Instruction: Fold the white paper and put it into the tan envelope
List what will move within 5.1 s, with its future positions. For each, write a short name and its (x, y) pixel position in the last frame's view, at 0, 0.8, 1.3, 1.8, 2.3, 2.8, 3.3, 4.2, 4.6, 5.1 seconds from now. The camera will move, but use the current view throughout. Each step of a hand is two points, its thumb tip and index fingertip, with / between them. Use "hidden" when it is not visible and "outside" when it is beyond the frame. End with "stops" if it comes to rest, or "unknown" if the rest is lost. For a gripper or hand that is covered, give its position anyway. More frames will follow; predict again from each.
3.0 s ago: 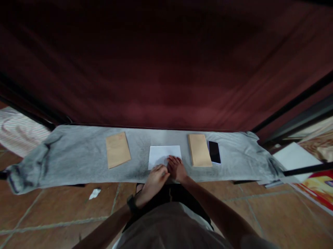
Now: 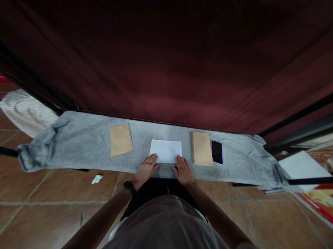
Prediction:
left hand: (156, 165)/(158, 157) (155, 154)/(159, 146) (163, 158)/(162, 155) (154, 152)/(154, 143) (151, 151)/(154, 141) (166, 157)/(168, 149) (161, 156)/(162, 147) (166, 152)/(165, 143) (159, 144)/(161, 138) (153, 150)/(152, 151)
right hand: (174, 167)/(176, 158) (176, 158)/(171, 153) (174, 157)/(174, 155) (178, 155)/(179, 159) (171, 156)/(168, 152) (170, 157)/(168, 150) (167, 152)/(167, 144) (175, 151)/(177, 144) (175, 151)/(177, 144) (166, 173)/(165, 161)

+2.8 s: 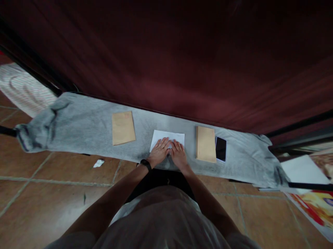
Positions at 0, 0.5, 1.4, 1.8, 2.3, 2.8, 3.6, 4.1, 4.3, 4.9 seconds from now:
white paper: (168, 142) (168, 142) (168, 142) (167, 143) (165, 144) (162, 146) (162, 142) stops
left hand: (168, 150)/(171, 142) (163, 148)/(165, 139) (169, 144)/(168, 136) (162, 136)/(164, 130) (157, 142)/(155, 143) (146, 152)/(150, 147) (152, 143)/(151, 139) (159, 148)/(162, 140) (161, 151)/(164, 141) (158, 151)/(157, 141)
right hand: (172, 150)/(171, 143) (170, 144)/(171, 137) (178, 144)/(181, 137) (178, 145)/(180, 138) (168, 165)/(168, 154) (172, 160)/(168, 156) (172, 143)/(175, 137) (164, 148)/(164, 141) (161, 152)/(164, 143) (169, 152)/(172, 144)

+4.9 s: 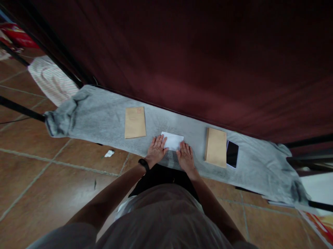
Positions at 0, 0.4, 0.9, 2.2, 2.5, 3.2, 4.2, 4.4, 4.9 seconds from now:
left hand: (167, 149)/(166, 138) (166, 148)/(165, 139) (173, 144)/(173, 135) (165, 141)/(164, 134) (165, 140)/(163, 134) (169, 143)/(169, 132) (175, 147)/(174, 138) (172, 147)/(171, 137) (170, 148)/(170, 138)
right hand: (178, 151)/(181, 143) (170, 145)/(171, 137) (174, 145)/(175, 137) (175, 153)/(182, 144) (173, 152)/(181, 144) (190, 147)/(191, 142) (180, 150)/(183, 141) (183, 151)/(187, 142) (172, 144)/(172, 137)

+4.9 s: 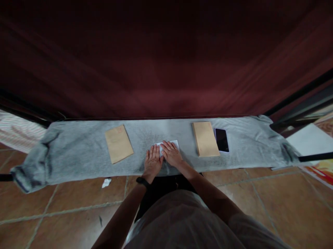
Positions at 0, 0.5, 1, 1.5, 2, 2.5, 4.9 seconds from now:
tan envelope: (119, 144) (119, 144) (119, 144) (119, 144) (119, 144) (119, 144) (153, 152)
left hand: (161, 157)/(159, 147) (165, 158)/(166, 148) (161, 161)/(159, 151) (165, 171)/(162, 160) (165, 172)/(162, 160) (164, 173)/(162, 160) (161, 166)/(161, 169)
right hand: (162, 152)/(160, 146) (168, 152)/(167, 144) (168, 152)/(167, 144) (161, 156)/(159, 149) (156, 152)/(154, 145) (170, 155)/(170, 146) (168, 157)/(165, 156)

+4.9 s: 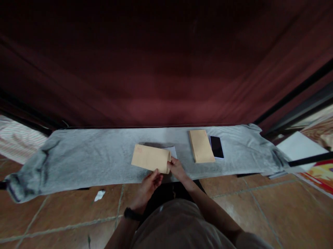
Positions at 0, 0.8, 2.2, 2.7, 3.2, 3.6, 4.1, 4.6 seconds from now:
tan envelope: (151, 158) (159, 165) (173, 188) (171, 183) (156, 172) (138, 161) (138, 156) (137, 153)
left hand: (159, 171)/(159, 175) (164, 175)/(166, 156) (180, 205)/(187, 184) (164, 192)/(174, 176) (153, 179)/(162, 164) (138, 167)/(139, 149) (137, 164)/(142, 146) (146, 162)/(151, 148)
right hand: (166, 163)/(163, 161) (177, 166)/(172, 161) unknown

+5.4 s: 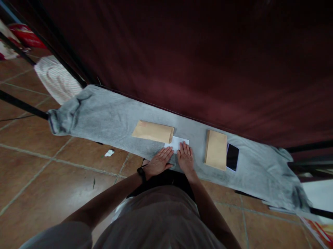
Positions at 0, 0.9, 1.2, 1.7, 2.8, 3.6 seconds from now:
white paper: (176, 145) (176, 145) (176, 145) (176, 145) (186, 148) (182, 137)
left hand: (172, 166)/(174, 153) (172, 165)/(174, 153) (175, 159)/(177, 149) (174, 159)/(175, 148) (164, 150)/(167, 133) (164, 144)/(169, 125)
right hand: (179, 152)/(181, 144) (176, 151)/(177, 143) (178, 151)/(179, 143) (181, 151)/(184, 143) (194, 150)/(193, 150) (191, 139)/(190, 140)

